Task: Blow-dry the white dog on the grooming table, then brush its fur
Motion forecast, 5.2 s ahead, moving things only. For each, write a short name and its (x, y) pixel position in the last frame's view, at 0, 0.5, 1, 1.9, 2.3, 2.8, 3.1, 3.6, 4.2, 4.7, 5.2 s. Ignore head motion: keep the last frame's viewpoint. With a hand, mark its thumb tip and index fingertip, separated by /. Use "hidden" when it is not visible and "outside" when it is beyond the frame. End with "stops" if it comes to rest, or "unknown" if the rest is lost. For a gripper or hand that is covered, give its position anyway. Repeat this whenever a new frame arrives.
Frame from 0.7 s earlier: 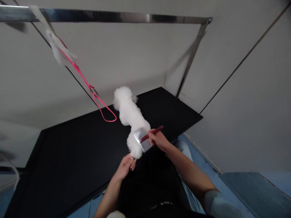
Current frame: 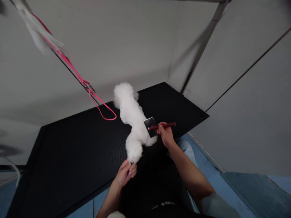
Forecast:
red-handled slicker brush: (154, 127) (147, 140) (140, 150) (139, 142) (142, 135) (141, 135) (142, 126) (141, 134) (141, 129) (141, 140) (139, 147)
left hand: (130, 162)/(132, 165) (137, 162)/(139, 161) (145, 170)/(150, 162) (143, 173)/(148, 166) (142, 173)/(147, 166) (141, 172)/(146, 165) (143, 174)/(148, 168) (142, 176)/(147, 170) (140, 177)/(146, 172) (139, 177)/(144, 171) (138, 176)/(144, 172)
right hand: (151, 132)/(151, 134) (148, 132)/(150, 137) (136, 137)/(139, 138) (133, 138)/(136, 137) (139, 131)/(142, 131) (137, 131)/(139, 131) (138, 127)/(141, 127) (138, 129)/(141, 129) (138, 131)/(140, 129) (137, 132)/(139, 131) (136, 134)/(139, 133)

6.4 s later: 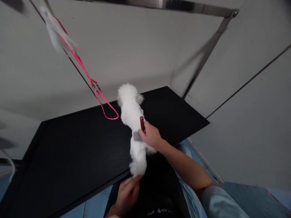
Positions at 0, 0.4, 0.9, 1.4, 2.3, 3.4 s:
red-handled slicker brush: (141, 133) (139, 145) (143, 132) (143, 131) (150, 149) (146, 143)
small white dog: (134, 119) (135, 118) (135, 117) (135, 118) (137, 124) (137, 122)
left hand: (136, 182)/(143, 177) (135, 180)/(142, 176) (135, 181)/(141, 176) (137, 181)/(143, 175) (136, 174)/(136, 175) (133, 176)/(131, 183)
right hand: (139, 132)/(141, 131) (139, 134)/(141, 133) (140, 133)/(141, 131) (141, 134)/(143, 133) (150, 145)/(152, 143) (149, 139)/(150, 136)

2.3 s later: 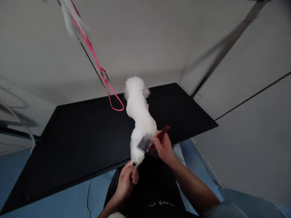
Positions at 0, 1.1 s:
red-handled slicker brush: (150, 142) (147, 136)
left hand: (135, 163)/(135, 164) (132, 165)/(130, 171)
right hand: (151, 138)/(153, 136) (150, 132)/(152, 130)

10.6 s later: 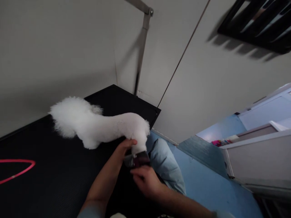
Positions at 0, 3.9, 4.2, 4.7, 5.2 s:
red-handled slicker brush: (137, 161) (145, 169) (145, 168) (147, 141) (142, 120)
small white dog: hidden (115, 129) (115, 129) (114, 130) (108, 129)
right hand: (137, 177)/(130, 174) (148, 156)/(146, 150) (149, 154)/(148, 149) (148, 135)/(146, 131) (139, 125)/(138, 121)

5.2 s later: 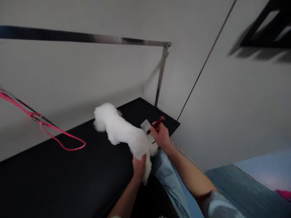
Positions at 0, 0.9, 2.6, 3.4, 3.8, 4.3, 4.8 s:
red-handled slicker brush: (150, 129) (126, 138) (104, 150) (105, 172) (112, 137) (110, 144) (99, 158)
small white dog: (125, 132) (121, 137) (101, 176) (101, 151) (101, 167) (99, 174) (95, 175)
pink grooming leash: (39, 121) (39, 121) (39, 121) (34, 109) (32, 118) (22, 105) (22, 105)
left hand: (145, 153)/(141, 149) (136, 170)/(133, 162) outside (108, 148)/(99, 137) (98, 180)/(94, 159) (94, 195)/(97, 177) (96, 192)/(102, 185)
right hand: (147, 132)/(147, 130) (128, 134)/(129, 135) (99, 153)/(101, 152) (103, 163)/(109, 161) (108, 135)/(111, 137) (105, 146)/(106, 146) (97, 156)/(98, 155)

